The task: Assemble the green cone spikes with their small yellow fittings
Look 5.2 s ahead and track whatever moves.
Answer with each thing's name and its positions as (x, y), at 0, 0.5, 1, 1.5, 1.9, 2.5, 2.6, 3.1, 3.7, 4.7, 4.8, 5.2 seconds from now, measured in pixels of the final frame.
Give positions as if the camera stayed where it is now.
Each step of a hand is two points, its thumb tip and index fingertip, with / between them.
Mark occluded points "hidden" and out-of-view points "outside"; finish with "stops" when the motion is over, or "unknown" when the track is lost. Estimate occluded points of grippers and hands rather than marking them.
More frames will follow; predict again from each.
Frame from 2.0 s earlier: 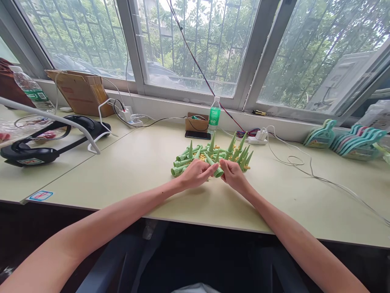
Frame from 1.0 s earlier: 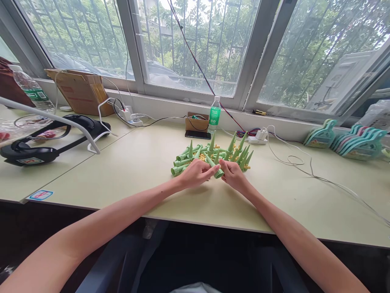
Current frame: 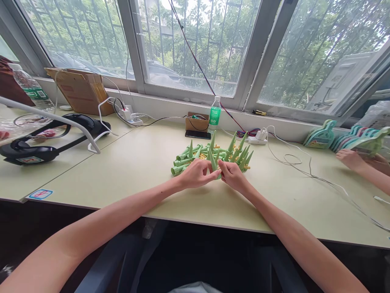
green cone spike: (214, 165) (214, 165) (215, 165) (215, 167) (215, 167) (214, 162) (214, 162) (216, 162) (216, 166) (219, 170) stops
left hand: (220, 172)/(207, 177) (220, 174)/(212, 178) (219, 173)/(215, 177) (218, 174)/(214, 176) (217, 173)/(213, 175) (218, 167)/(209, 171) (218, 167)/(211, 169) (212, 157)/(203, 171) (216, 158)/(206, 179) (219, 163)/(210, 176) (219, 164)/(208, 176) (220, 168)/(210, 173)

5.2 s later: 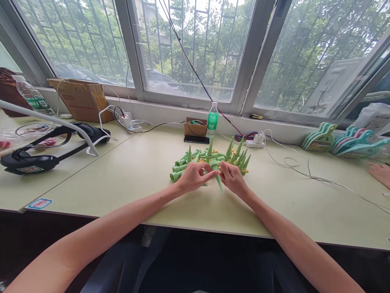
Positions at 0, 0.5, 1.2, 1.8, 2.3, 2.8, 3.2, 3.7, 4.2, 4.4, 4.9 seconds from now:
green cone spike: (218, 177) (217, 175) (219, 169) (217, 170) (217, 171) (215, 171) (215, 171) (214, 173) (213, 172) (213, 172) (211, 169)
left hand: (219, 172)/(209, 178) (219, 176)/(209, 173) (217, 175)/(217, 169) (218, 175)/(215, 163) (213, 164)/(208, 183) (215, 167)/(207, 186) (212, 165)/(206, 188) (216, 170)/(206, 189) (218, 173)/(206, 188) (219, 175)/(207, 187) (217, 179)/(207, 184)

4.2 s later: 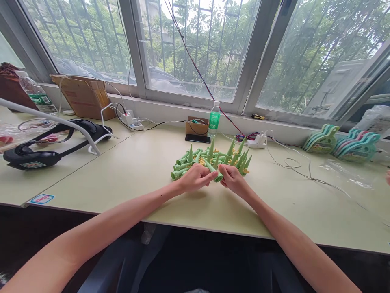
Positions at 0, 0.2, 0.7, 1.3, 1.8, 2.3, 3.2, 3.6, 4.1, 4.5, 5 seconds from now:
green cone spike: (214, 172) (214, 171) (212, 168) (213, 168) (215, 170) (218, 168) (220, 172) (221, 174) (222, 175) (219, 176) (218, 172)
left hand: (219, 173)/(206, 187) (220, 175)/(208, 187) (218, 178)/(207, 183) (217, 179)/(209, 182) (217, 179)/(212, 179) (216, 173)/(217, 165) (217, 165)/(215, 185) (220, 168)/(215, 185) (221, 169)/(215, 184) (220, 173)/(216, 180) (219, 175)/(210, 177)

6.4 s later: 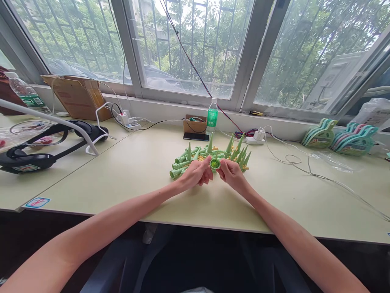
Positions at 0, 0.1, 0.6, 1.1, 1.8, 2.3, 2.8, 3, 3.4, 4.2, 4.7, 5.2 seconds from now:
green cone spike: (215, 164) (215, 165) (218, 168) (218, 169) (215, 165) (217, 165) (217, 164) (218, 167) (219, 169) (219, 169) (219, 170) (219, 172)
left hand: (211, 156)/(211, 181) (213, 157)/(212, 181) (216, 162)/(213, 182) (216, 164)/(211, 182) (219, 173)/(213, 173) (215, 172)/(221, 161) (211, 158)/(204, 175) (214, 161)/(209, 181) (217, 163)/(213, 178) (218, 165)/(212, 179) (219, 167)/(213, 178) (219, 171)/(213, 173)

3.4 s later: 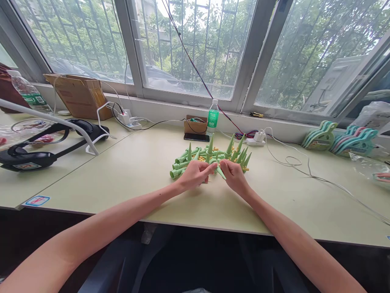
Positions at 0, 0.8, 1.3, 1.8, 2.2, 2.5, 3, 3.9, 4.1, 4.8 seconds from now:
green cone spike: (219, 170) (220, 169) (219, 171) (219, 173) (218, 170) (216, 168) (214, 170) (215, 175) stops
left hand: (217, 164)/(213, 178) (219, 166)/(212, 180) (219, 167)/(213, 178) (220, 172)/(213, 174) (218, 172)/(213, 172) (217, 170)/(215, 167) (217, 167)/(216, 157) (219, 171)/(222, 161) (219, 171)/(222, 162) (219, 172)/(221, 164)

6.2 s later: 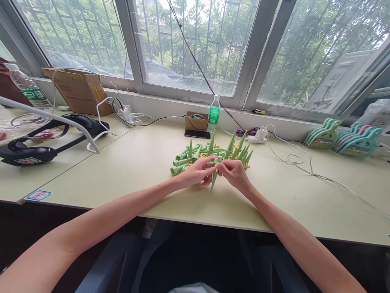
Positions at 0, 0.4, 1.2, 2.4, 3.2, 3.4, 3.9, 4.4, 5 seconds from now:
green cone spike: (215, 173) (215, 173) (215, 172) (209, 166) (212, 172) (212, 172) (211, 178) stops
small yellow valve fitting: hidden (217, 169) (219, 168) (213, 161) (215, 167) (215, 168) (215, 172) (216, 173) hidden
left hand: (221, 167)/(223, 160) (220, 168)/(222, 160) (219, 167)/(222, 160) (211, 160)/(210, 154) (212, 165)/(211, 162) (212, 165)/(210, 164) (210, 169)/(209, 171) (213, 167)/(212, 167) (218, 172)/(216, 171)
right hand: (216, 163)/(222, 177) (218, 160)/(222, 176) (222, 158)/(224, 175) (211, 176)/(210, 177) (218, 176)/(218, 178) (217, 173)/(219, 175) (220, 162)/(222, 165) (219, 162)/(220, 164) (217, 164)/(217, 166)

